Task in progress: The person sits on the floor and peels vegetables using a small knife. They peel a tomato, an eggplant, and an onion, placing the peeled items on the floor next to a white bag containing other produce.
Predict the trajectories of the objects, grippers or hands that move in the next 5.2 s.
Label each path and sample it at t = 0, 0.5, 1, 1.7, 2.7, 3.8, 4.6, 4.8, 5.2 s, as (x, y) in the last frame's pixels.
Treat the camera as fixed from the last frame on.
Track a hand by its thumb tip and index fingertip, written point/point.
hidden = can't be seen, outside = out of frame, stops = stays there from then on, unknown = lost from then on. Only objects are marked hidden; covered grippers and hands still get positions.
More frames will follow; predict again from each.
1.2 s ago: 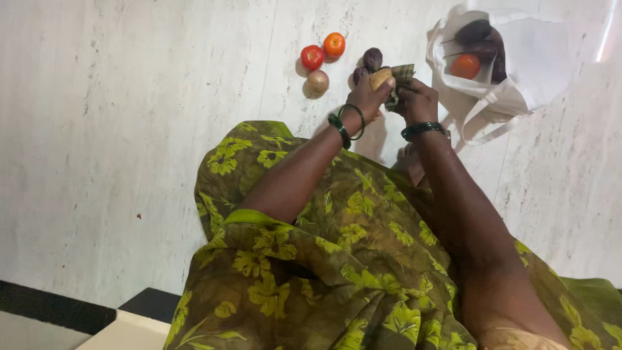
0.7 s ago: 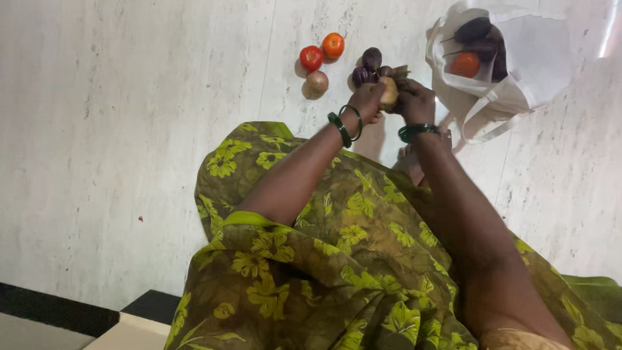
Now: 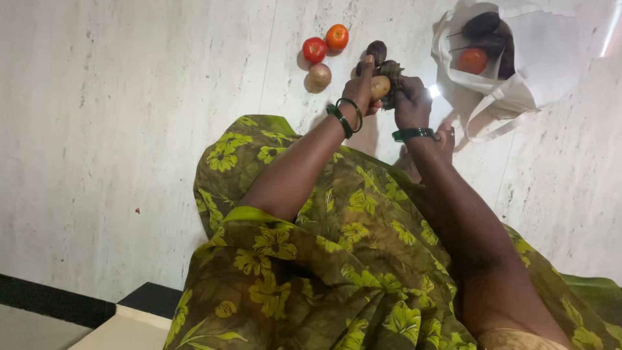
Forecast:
light brown potato: (380, 87) (381, 86) (378, 87) (372, 82) (388, 97) (379, 87) (368, 78) (374, 89) (367, 75)
green checked cloth: (392, 78) (393, 78) (390, 80) (379, 76) (394, 78) (388, 79) (367, 74) (382, 76) (369, 76)
left hand: (366, 57)/(374, 80) (377, 57)/(377, 80) (373, 62)/(383, 82) (366, 64)/(375, 75) (386, 76)/(393, 81) (376, 60)/(380, 83) (359, 63)/(372, 75) (368, 70)/(378, 76) (358, 60)/(371, 74)
right hand: (395, 88)/(394, 77) (399, 91)/(394, 74) (393, 88)/(386, 70) (388, 99)/(376, 77) (401, 90)/(397, 76) (394, 91)/(387, 69) (375, 106)/(366, 86) (388, 94)/(384, 75) (374, 111)/(366, 88)

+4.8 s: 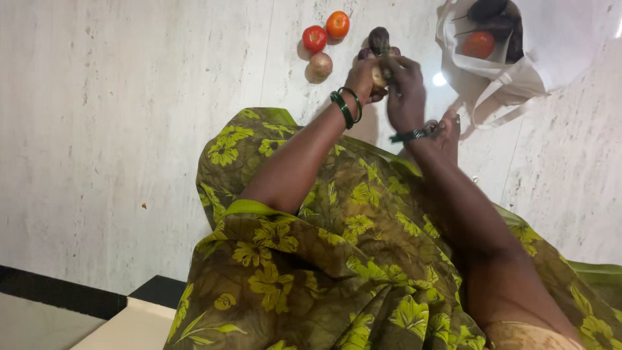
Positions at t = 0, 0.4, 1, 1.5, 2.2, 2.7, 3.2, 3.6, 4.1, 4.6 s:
light brown potato: (378, 76) (371, 61) (372, 68) (374, 74) hidden hidden hidden (385, 74) (387, 72) (389, 70)
green checked cloth: (386, 62) (372, 63) (372, 63) (375, 65) (375, 67) (393, 73) (383, 68) (394, 76) (402, 91) (397, 67)
left hand: (372, 56)/(382, 62) (361, 46)/(375, 60) (365, 50)/(379, 56) (369, 56)/(376, 58) (367, 52)/(369, 64) (376, 54)/(391, 73) (369, 50)/(384, 68) (368, 53)/(379, 69) (401, 55)/(399, 70) (385, 45)/(391, 65)
right hand: (392, 82)/(388, 61) (378, 100)/(369, 76) (374, 92)/(378, 68) (383, 79)/(383, 73) (387, 80)/(388, 64) (404, 79)/(400, 65) (392, 81)/(393, 63) (398, 74)/(396, 60) (409, 72)/(404, 62) (403, 74)/(398, 53)

